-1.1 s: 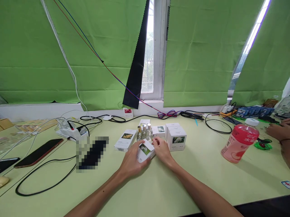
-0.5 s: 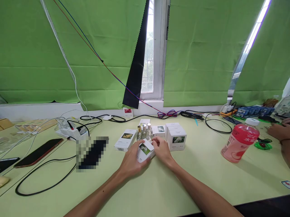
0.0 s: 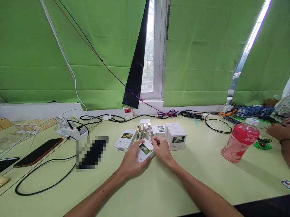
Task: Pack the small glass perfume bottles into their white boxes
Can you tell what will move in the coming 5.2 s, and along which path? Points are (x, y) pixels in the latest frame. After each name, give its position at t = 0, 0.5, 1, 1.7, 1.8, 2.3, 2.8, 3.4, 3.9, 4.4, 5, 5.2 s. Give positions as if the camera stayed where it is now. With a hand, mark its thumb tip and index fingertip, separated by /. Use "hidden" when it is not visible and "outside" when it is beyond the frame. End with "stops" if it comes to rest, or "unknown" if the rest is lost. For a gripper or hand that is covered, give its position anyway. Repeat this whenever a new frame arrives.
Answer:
left hand: (148, 157)/(145, 142) (148, 157)/(145, 142) (148, 157)/(145, 142) (148, 157)/(145, 142) (148, 157)/(145, 142) (149, 158)/(146, 141) (149, 159)/(144, 141) (150, 157)/(142, 140) (150, 155)/(139, 144) (140, 146)/(138, 142) (140, 144)/(139, 140) (141, 145)/(139, 140)
right hand: (153, 139)/(150, 142) (152, 139)/(149, 141) (152, 140)/(148, 140) (154, 138)/(153, 139) (154, 137)/(153, 139) (153, 137)/(153, 141) (152, 138)/(151, 139) (153, 136)/(156, 139) (153, 134)/(155, 139) (152, 135)/(151, 141) stops

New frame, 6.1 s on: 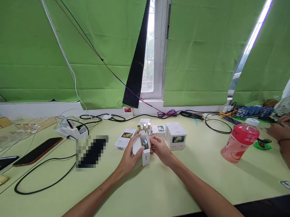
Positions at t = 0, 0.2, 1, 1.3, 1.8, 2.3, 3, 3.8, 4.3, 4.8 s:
right hand: (149, 137)/(151, 143) (149, 137)/(151, 144) (148, 138)/(151, 144) (146, 140)/(150, 144) (146, 141)/(150, 145) (146, 141)/(151, 144) (146, 141)/(151, 144) (146, 142)/(150, 144) (145, 144)/(150, 144) (144, 145)/(150, 144)

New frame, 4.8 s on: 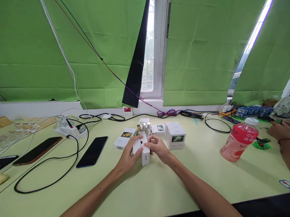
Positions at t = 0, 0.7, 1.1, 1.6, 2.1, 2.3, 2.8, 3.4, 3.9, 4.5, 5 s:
left hand: (143, 145)/(144, 138) (141, 145)/(143, 139) (141, 146)/(143, 142) (141, 146)/(143, 144) (141, 146)/(143, 144) (141, 146)/(142, 144) (140, 145)/(142, 145) (141, 146)/(142, 144) (141, 146)/(140, 136) stops
right hand: (144, 144)/(149, 143) (142, 145)/(149, 144) (142, 145)/(150, 144) (143, 144)/(150, 144) (144, 144)/(150, 144) (144, 144)/(150, 144) (143, 145)/(149, 144) (143, 144)/(149, 144) (144, 143)/(149, 145) (146, 137)/(150, 143) (147, 137)/(144, 134)

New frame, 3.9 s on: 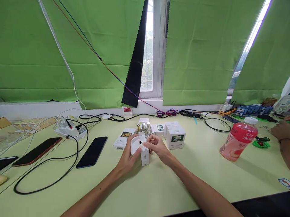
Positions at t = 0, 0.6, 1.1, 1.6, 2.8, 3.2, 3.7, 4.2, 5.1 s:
left hand: (140, 146)/(139, 136) (143, 148)/(138, 135) (143, 148)/(138, 135) (142, 147)/(138, 133) (140, 145)/(141, 137) (141, 146)/(144, 139) (141, 146)/(146, 137) (137, 144)/(145, 140) (141, 146)/(145, 139)
right hand: (143, 143)/(149, 145) (146, 137)/(149, 143) (147, 137)/(143, 134) (148, 135)/(145, 137) (148, 138)/(146, 136) (148, 138)/(146, 136) (149, 138)/(146, 137) (151, 136)/(149, 137) (150, 134)/(151, 139)

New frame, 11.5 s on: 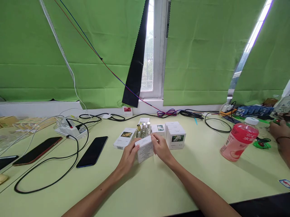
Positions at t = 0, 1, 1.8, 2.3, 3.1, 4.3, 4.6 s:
white perfume box with green flower picture: (145, 149) (145, 150) (150, 146) (149, 145) (148, 144) (156, 137) hidden
left hand: (140, 143)/(145, 140) (142, 146)/(148, 139) (146, 150)/(146, 137) (147, 149)/(141, 135) (147, 152)/(144, 146) (151, 161)/(152, 145) (151, 161)/(151, 147)
right hand: (151, 135)/(147, 140) (151, 134)/(148, 142) (147, 140)/(147, 135) (147, 140)/(145, 136) (142, 148)/(144, 136) (155, 143)/(149, 138) (158, 141)/(151, 138)

